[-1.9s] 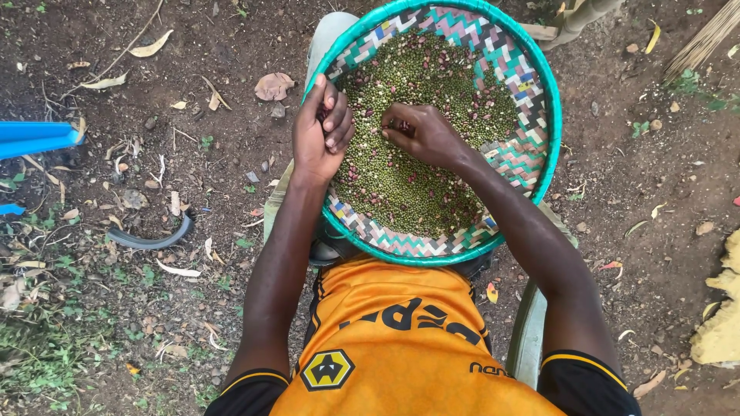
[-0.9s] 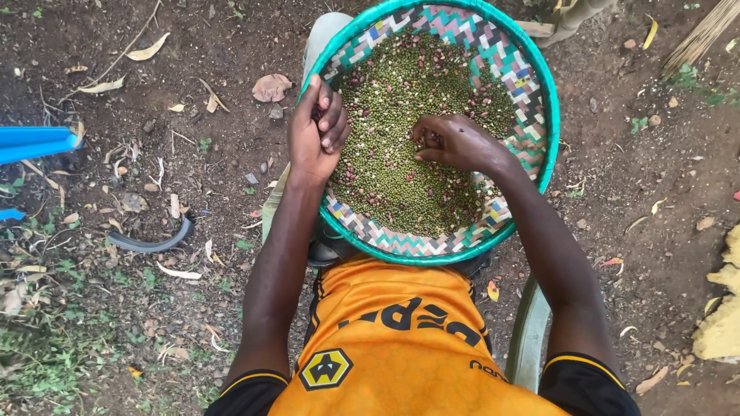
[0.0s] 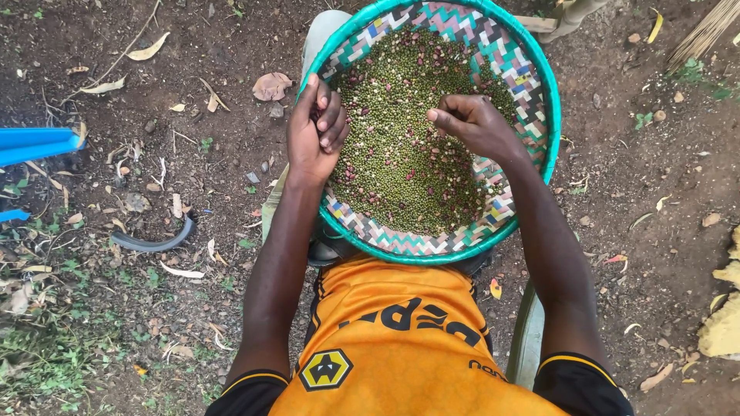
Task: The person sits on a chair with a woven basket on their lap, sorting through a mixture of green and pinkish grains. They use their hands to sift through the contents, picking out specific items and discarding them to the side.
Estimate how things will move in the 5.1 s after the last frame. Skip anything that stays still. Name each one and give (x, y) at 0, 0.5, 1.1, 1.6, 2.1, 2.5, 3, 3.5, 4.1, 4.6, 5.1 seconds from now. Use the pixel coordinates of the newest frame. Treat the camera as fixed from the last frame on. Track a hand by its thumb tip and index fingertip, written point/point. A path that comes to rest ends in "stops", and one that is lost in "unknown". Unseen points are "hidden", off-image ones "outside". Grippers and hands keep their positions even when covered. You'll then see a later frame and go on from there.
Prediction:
right hand: (431, 115)/(445, 131) (432, 149)/(430, 129) (431, 139)/(431, 136) (453, 114)/(451, 119) (419, 153)/(413, 140) (419, 148)/(417, 145) (420, 154)/(418, 142) (421, 147)/(420, 142) (424, 140)/(417, 128) (421, 145)/(421, 141) (415, 150)/(414, 139)

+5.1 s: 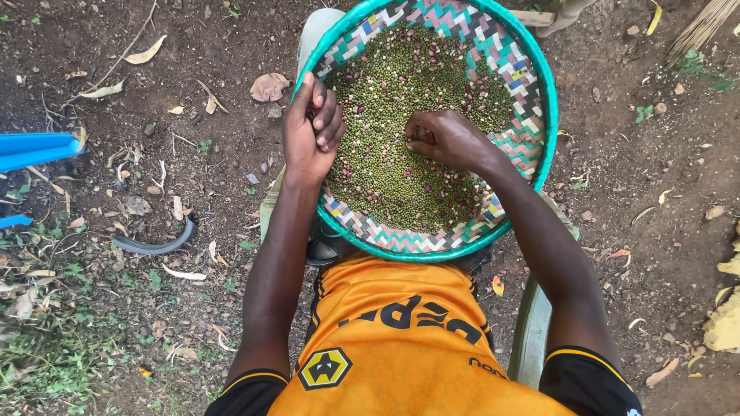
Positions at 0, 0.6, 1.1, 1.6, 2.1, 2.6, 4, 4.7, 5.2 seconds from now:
woven basket with teal rim: (427, 124) (426, 130) (426, 143) (426, 143) (426, 144) (430, 141) (428, 133) stops
left hand: (311, 78)/(320, 105) (329, 83)/(340, 111) (384, 126)/(397, 137) (390, 123)/(389, 153) (292, 55)/(304, 93) (290, 56)/(302, 94) (296, 61)/(306, 95) stops
right hand: (413, 148)/(411, 137) (423, 131)/(417, 124) (370, 187)/(380, 174) (382, 190)/(384, 174) (463, 182)/(460, 144) (425, 132)/(421, 100) (384, 131)/(379, 118) (389, 91)/(392, 92) outside/(436, 28)

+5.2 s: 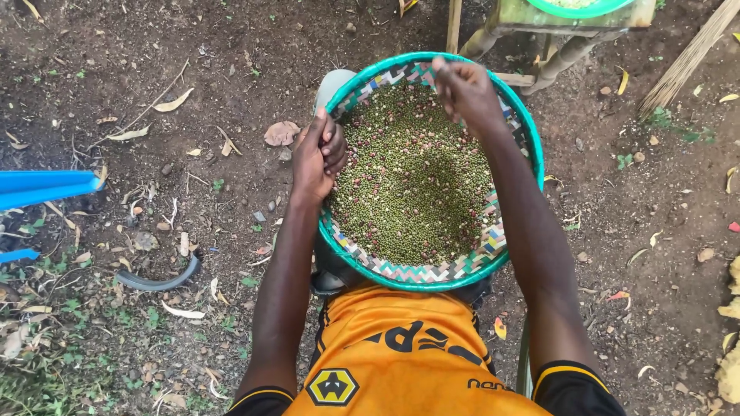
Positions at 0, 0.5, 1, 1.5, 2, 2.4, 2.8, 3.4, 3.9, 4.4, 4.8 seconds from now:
right hand: (441, 59)/(434, 88) (397, 116)/(399, 102) (417, 104)/(413, 87) (404, 129)/(403, 109) (397, 120)/(403, 122) (396, 130)/(395, 124) (390, 139)/(388, 120) (389, 135)/(387, 127) (402, 112)/(402, 104) (385, 145)/(380, 132) (387, 142)/(386, 134)

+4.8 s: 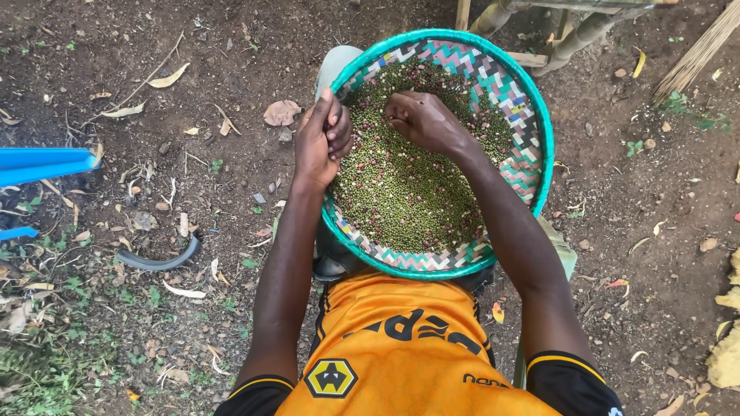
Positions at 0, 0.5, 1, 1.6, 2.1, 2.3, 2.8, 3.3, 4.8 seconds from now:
right hand: (393, 125)/(391, 116) (395, 113)/(395, 108) (394, 126)/(392, 121) (394, 132)/(392, 119) (392, 130)/(387, 123) (378, 137)/(376, 126) (380, 132)/(377, 124) (378, 132)/(376, 125) (366, 156)/(364, 145)

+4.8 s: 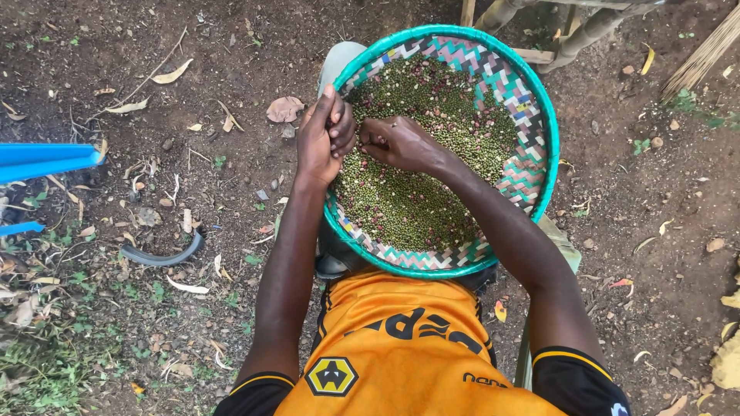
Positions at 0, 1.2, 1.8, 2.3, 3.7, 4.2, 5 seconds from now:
left hand: (326, 89)/(333, 120) (326, 90)/(333, 121) (326, 90)/(333, 121) (326, 90)/(334, 121) (326, 90)/(334, 120) (330, 91)/(337, 121) (372, 114)/(393, 128)
right hand: (369, 154)/(367, 143) (375, 154)/(372, 139) (377, 151)/(374, 142) (383, 139)/(381, 131) (372, 151)/(368, 137) (391, 117)/(386, 107) (376, 153)/(363, 159)

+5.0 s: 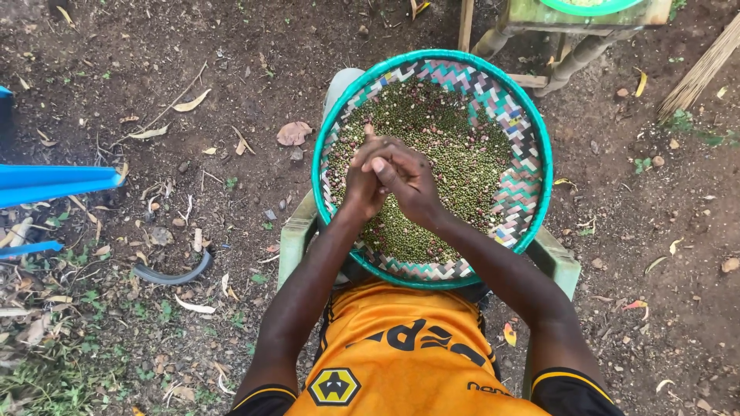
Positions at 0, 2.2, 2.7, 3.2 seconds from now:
woven basket with teal rim: (432, 169) (443, 126) (448, 119) (442, 133)
left hand: (373, 128)/(392, 141) (353, 111)/(354, 138) (360, 107)/(361, 133) (356, 114)/(356, 142)

